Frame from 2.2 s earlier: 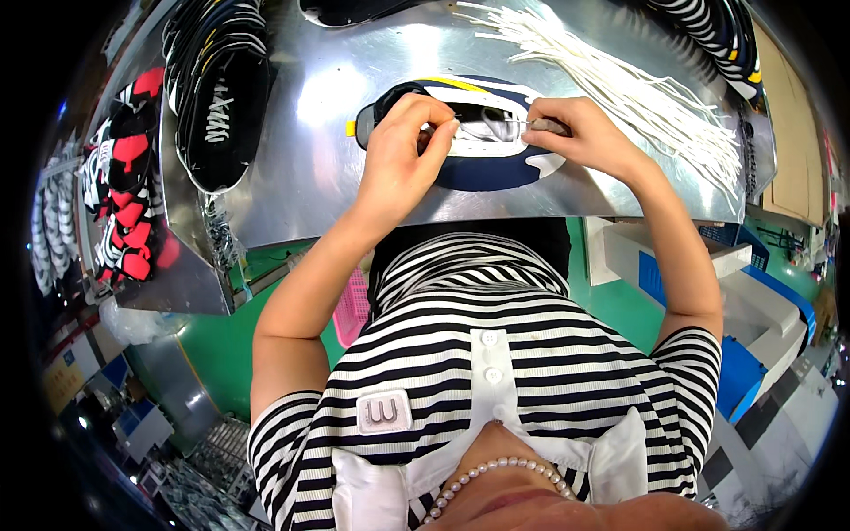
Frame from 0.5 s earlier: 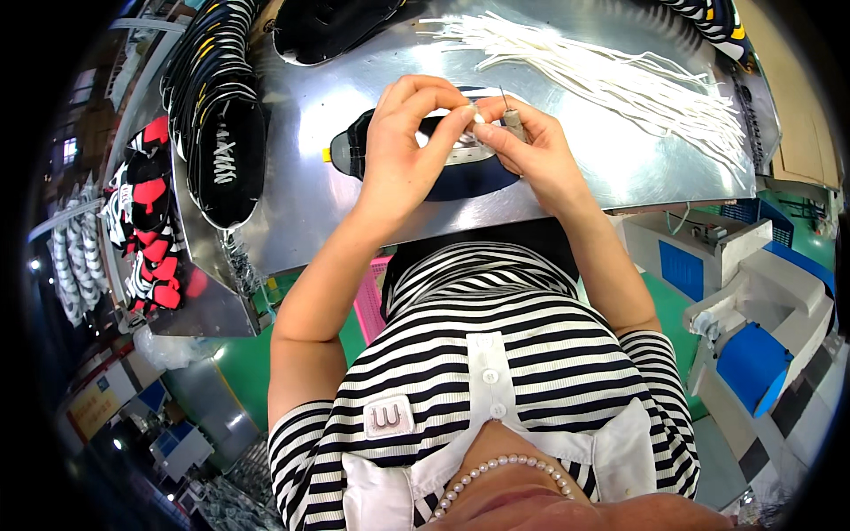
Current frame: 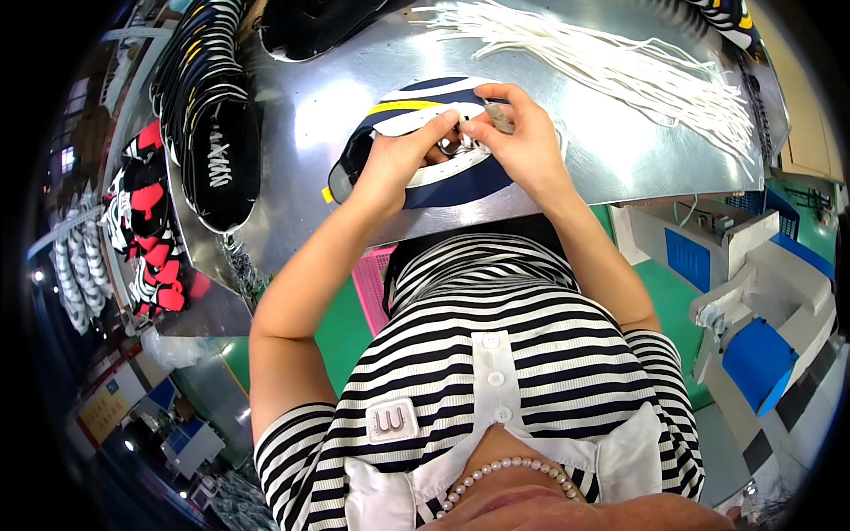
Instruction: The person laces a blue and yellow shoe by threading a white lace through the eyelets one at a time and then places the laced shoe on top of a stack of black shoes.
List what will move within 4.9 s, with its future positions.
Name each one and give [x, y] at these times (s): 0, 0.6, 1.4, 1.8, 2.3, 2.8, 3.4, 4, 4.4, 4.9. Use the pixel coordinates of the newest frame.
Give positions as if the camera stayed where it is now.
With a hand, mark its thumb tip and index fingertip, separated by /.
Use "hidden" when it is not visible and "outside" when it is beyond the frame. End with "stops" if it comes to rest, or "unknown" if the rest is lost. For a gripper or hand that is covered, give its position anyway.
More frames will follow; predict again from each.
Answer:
navy, white and yellow shoe upper: [445, 143] [439, 153] [440, 155] [440, 149] [442, 157] [450, 163] [435, 160] [436, 160] [434, 163] [437, 177]
white shoelace: [465, 135] [468, 148] [490, 167] [474, 167] [472, 169] [480, 158] [479, 158] [467, 166] [477, 171] [487, 190]
lacing hook tool: [497, 114] [507, 144] [499, 121] [480, 92] [459, 100] [468, 89] [503, 122] [485, 184] [521, 172] [487, 148]
left hand: [453, 115]/[456, 129] [452, 138]/[449, 139] [451, 147]/[458, 157] [444, 147]/[446, 144] [455, 139]/[446, 122] [330, 177]/[337, 161] [455, 187]/[443, 173] [457, 197]/[447, 179] [458, 197]/[436, 171] [463, 218]/[449, 197]
right hand: [465, 127]/[476, 98] [485, 140]/[494, 132] [483, 128]/[488, 122] [478, 99]/[469, 100] [459, 95]/[457, 97] [465, 93]/[472, 93] [497, 130]/[486, 118] [477, 186]/[488, 178] [487, 187]/[493, 174] [471, 151]/[456, 131]

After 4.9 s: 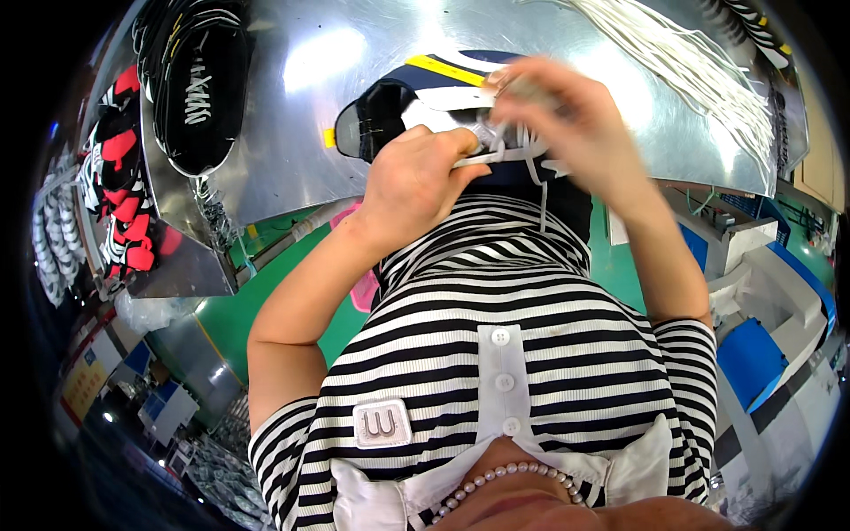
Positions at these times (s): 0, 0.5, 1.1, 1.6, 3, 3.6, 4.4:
navy, white and yellow shoe upper: [458, 119] [436, 128] [443, 128] [447, 113] [448, 65] [449, 70] [449, 73]
white shoelace: [515, 141] [478, 135] [484, 141] [494, 115] [513, 71] [501, 63] [501, 68]
lacing hook tool: [529, 92] [491, 87] [497, 111] [571, 114] [552, 81] [550, 90] [519, 112]
left hand: [482, 170]/[473, 142] [463, 118]/[423, 89] [451, 123]/[430, 90] [447, 100]/[430, 71] [463, 95]/[463, 71] [477, 95]/[462, 74] [478, 106]/[468, 87]
right hand: [509, 92]/[494, 67] [454, 100]/[454, 81] [482, 119]/[498, 100] [526, 126]/[544, 108] [518, 94]/[522, 86] [517, 82]/[530, 63] [509, 112]/[522, 111]

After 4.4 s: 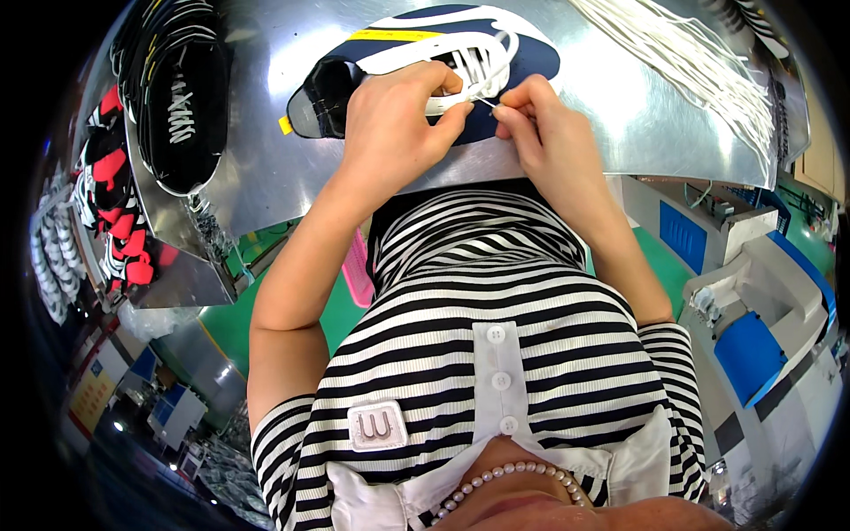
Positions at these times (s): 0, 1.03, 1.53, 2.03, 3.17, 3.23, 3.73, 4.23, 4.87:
navy, white and yellow shoe upper: [432, 74] [431, 105] [430, 119] [447, 125] [432, 116] [434, 117] [435, 126] stops
white shoelace: [486, 66] [476, 143] [469, 113] [524, 118] [472, 130] [471, 130] [464, 138] [471, 138] [452, 137]
lacing hook tool: [507, 112] [480, 85] [514, 71] hidden [516, 107] [514, 106] [539, 87] [508, 93] [480, 135]
left hand: [464, 108]/[452, 87] [455, 144]/[452, 134] [466, 132]/[409, 58] [464, 163]/[463, 75] [453, 107]/[429, 68] [453, 106]/[429, 66] [440, 116]/[444, 73] [448, 119]/[421, 63] [447, 129]/[441, 79]
right hand: [497, 112]/[510, 111] [462, 97]/[452, 85] [473, 80]/[467, 74] unknown

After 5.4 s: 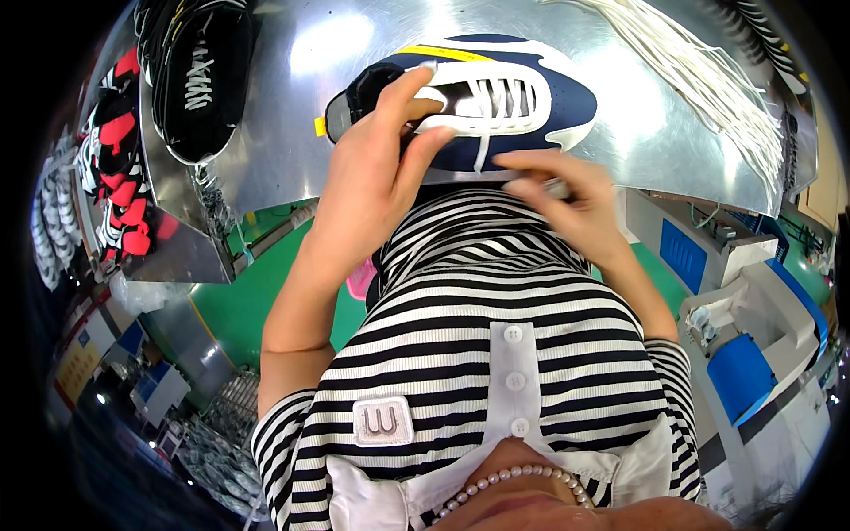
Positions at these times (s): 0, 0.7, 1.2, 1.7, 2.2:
navy, white and yellow shoe upper: [465, 104] [466, 102] [466, 99] [464, 108] [469, 122]
white shoelace: [494, 106] [485, 97] [498, 99] [505, 108] [508, 121]
lacing hook tool: [552, 187] [532, 106] [524, 153] [567, 135] [554, 71]
left hand: [451, 133]/[431, 81] [475, 141]/[461, 113] [474, 142]/[457, 116] [478, 153]/[477, 125] [455, 171]/[443, 145]
right hand: [503, 178]/[499, 160] [491, 101]/[497, 98] [509, 154]/[521, 151] [555, 127]/[553, 123] [535, 72]/[542, 63]

